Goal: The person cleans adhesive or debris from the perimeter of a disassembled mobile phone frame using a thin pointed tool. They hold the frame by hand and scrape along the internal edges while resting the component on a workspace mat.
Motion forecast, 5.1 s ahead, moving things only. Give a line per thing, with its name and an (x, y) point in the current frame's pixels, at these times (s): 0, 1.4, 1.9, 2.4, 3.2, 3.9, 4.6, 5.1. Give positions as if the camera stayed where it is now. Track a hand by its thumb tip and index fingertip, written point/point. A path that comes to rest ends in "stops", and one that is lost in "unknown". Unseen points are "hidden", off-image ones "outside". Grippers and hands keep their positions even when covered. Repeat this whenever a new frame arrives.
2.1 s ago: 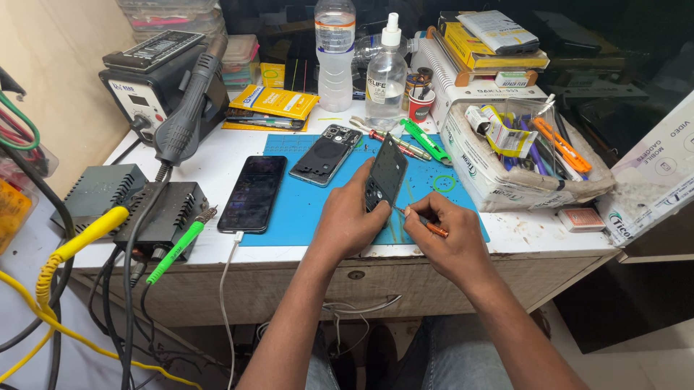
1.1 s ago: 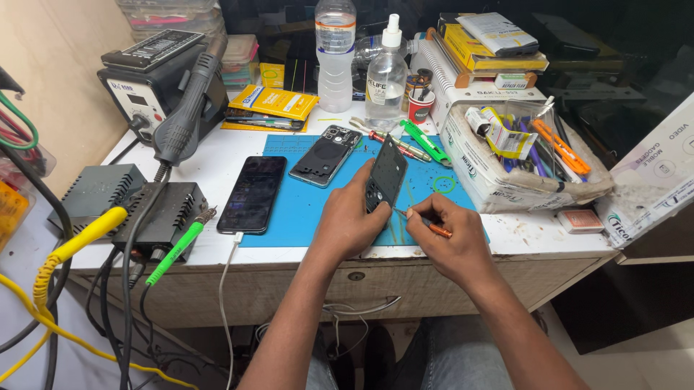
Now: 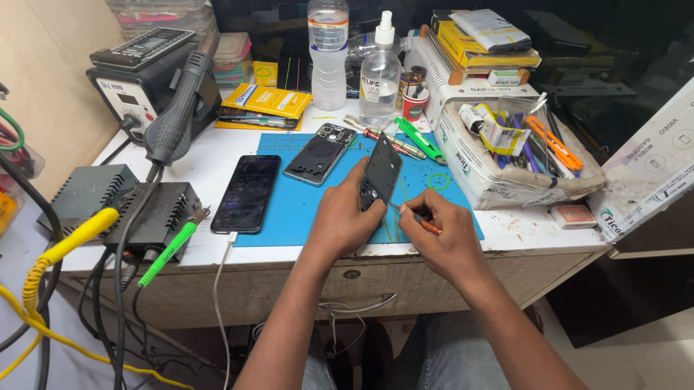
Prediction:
thin pointed tool with copper handle: (419, 220) (406, 193) (417, 189) (434, 199) (466, 213) (427, 211) (410, 222) (406, 219)
right hand: (403, 212)/(409, 216) (410, 206)/(389, 197) (418, 209)/(403, 200) (412, 202)/(420, 199) (444, 207)/(445, 195) (409, 209)/(410, 208) (394, 211)/(403, 210) (391, 208)/(402, 206)

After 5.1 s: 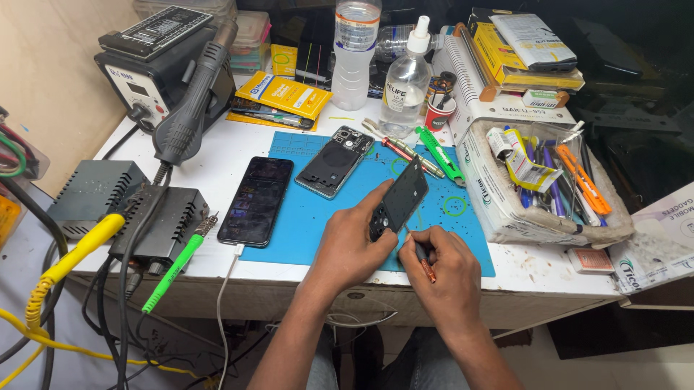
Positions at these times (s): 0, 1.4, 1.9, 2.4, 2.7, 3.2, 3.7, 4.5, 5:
thin pointed tool with copper handle: (421, 256) (454, 250) (432, 225) (417, 218) (427, 229) (463, 226) (435, 238) stops
right hand: (407, 242)/(417, 240) (438, 232)/(432, 224) (413, 222)/(414, 212) (407, 222)/(411, 211) (412, 231)/(414, 217) (442, 225)/(434, 211) (422, 237)/(419, 236) stops

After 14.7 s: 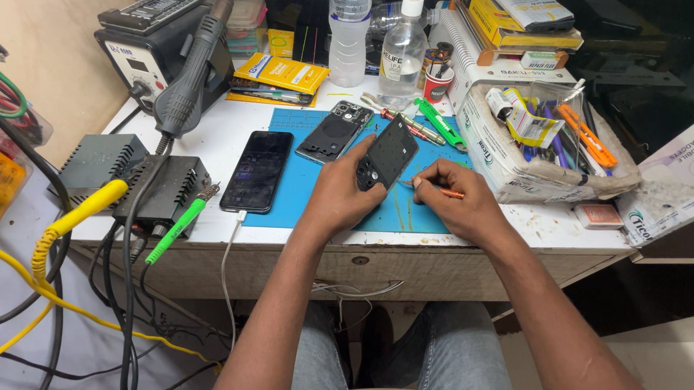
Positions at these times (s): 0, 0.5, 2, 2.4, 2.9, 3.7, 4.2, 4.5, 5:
black disassembled phone frame: (388, 157) (387, 156) (386, 156) (358, 157) (376, 151) (372, 148) (380, 147) (386, 152) (378, 141)
thin pointed tool with copper handle: (433, 188) (433, 186) (407, 186) (382, 162) (414, 154) (435, 132) (413, 148) (455, 119) (460, 138)
left hand: (381, 186)/(369, 135) (380, 187)/(370, 136) (378, 188)/(365, 137) (353, 189)/(339, 144) (369, 187)/(357, 133) (387, 177)/(380, 168) (384, 180)/(377, 180) (389, 192)/(383, 187) (380, 161)/(379, 172)
right hand: (418, 184)/(419, 189) (418, 181)/(419, 187) (397, 187)/(409, 183) (375, 183)/(371, 169) (417, 161)/(406, 149) (455, 104)/(420, 133) (424, 121)/(401, 151) (461, 105)/(441, 116) (439, 128)/(441, 128)

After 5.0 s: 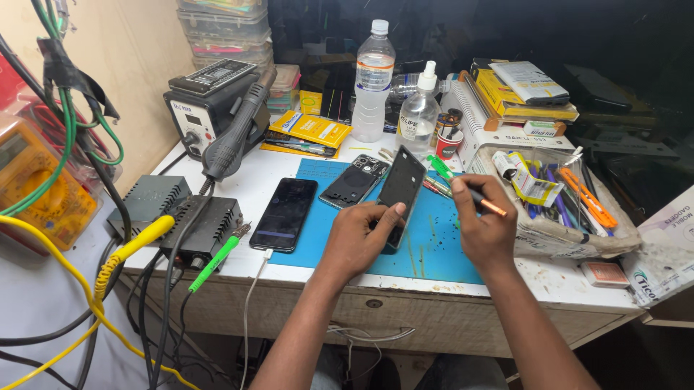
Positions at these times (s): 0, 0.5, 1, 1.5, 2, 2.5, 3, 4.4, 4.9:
black disassembled phone frame: (399, 194) (401, 208) stops
thin pointed tool with copper handle: (473, 195) (452, 234) (446, 239) stops
left hand: (401, 212)/(399, 221) (395, 230)/(388, 188) (393, 231)/(384, 188) (394, 232)/(386, 192) stops
right hand: (455, 186)/(456, 185) (435, 232)/(435, 228) (430, 236)/(428, 237) (431, 234)/(429, 237) stops

